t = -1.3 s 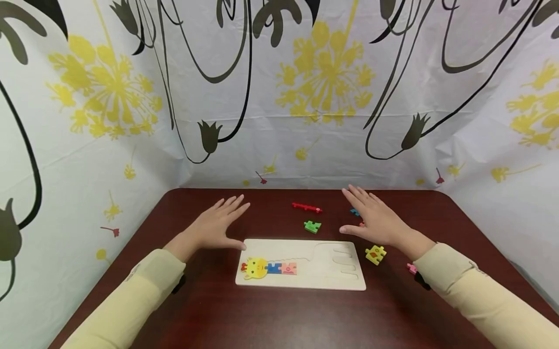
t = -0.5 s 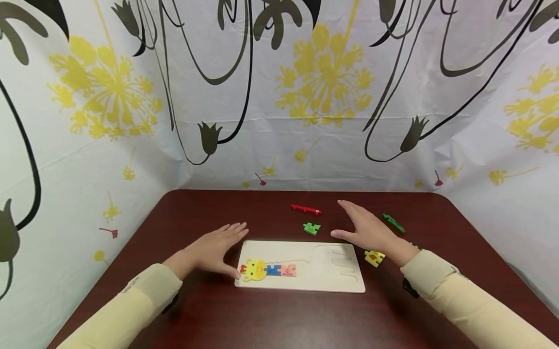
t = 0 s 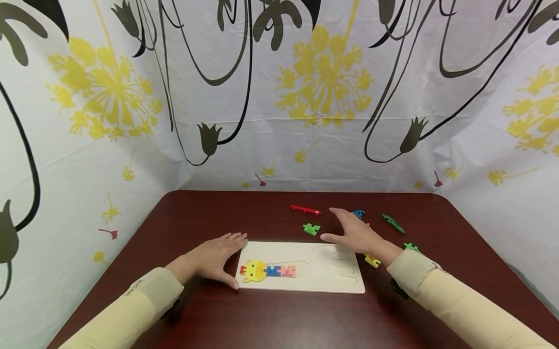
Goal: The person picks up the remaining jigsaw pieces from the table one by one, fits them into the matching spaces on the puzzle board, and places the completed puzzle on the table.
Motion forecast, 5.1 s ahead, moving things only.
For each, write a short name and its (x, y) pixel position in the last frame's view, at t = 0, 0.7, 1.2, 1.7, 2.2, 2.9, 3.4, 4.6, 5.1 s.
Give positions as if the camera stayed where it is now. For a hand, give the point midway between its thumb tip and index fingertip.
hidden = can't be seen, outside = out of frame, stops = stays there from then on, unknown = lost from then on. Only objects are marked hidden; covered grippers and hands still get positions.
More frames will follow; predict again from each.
right hand: (331, 222) (323, 227) (321, 231) (319, 230) (319, 231) (320, 232) (320, 233) (327, 225) (328, 226)

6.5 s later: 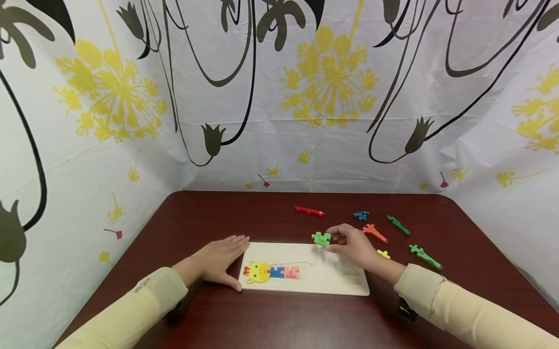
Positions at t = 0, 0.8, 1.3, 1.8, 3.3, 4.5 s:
light green square jigsaw piece: (321, 238) (321, 248) (318, 255) (315, 261) (308, 272) (306, 273)
right hand: (332, 241) (330, 249) (327, 257) (324, 263) (317, 273) (315, 274)

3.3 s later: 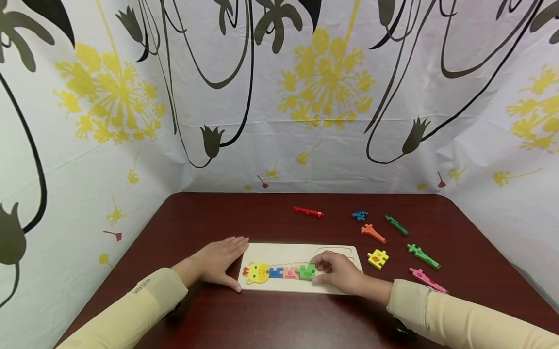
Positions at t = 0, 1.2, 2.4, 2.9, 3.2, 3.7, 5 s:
right hand: (315, 273) (314, 273) (314, 273) (313, 273) (314, 271) (314, 263) (321, 218)

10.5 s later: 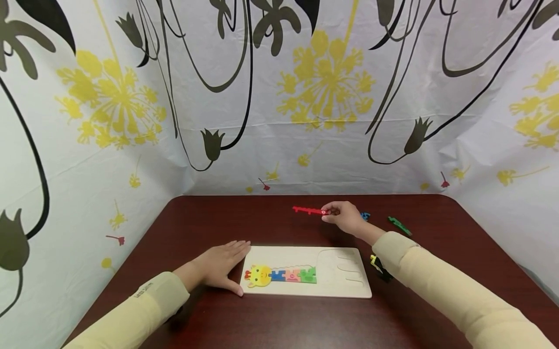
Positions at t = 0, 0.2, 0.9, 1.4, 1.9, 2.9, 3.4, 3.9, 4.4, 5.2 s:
long red jigsaw piece: (309, 210) (310, 212) (308, 224) (305, 232) (302, 239) (297, 255) (295, 260) (294, 262) stops
right hand: (327, 214) (328, 216) (326, 228) (324, 236) (321, 243) (315, 257) (313, 262) (312, 264) stops

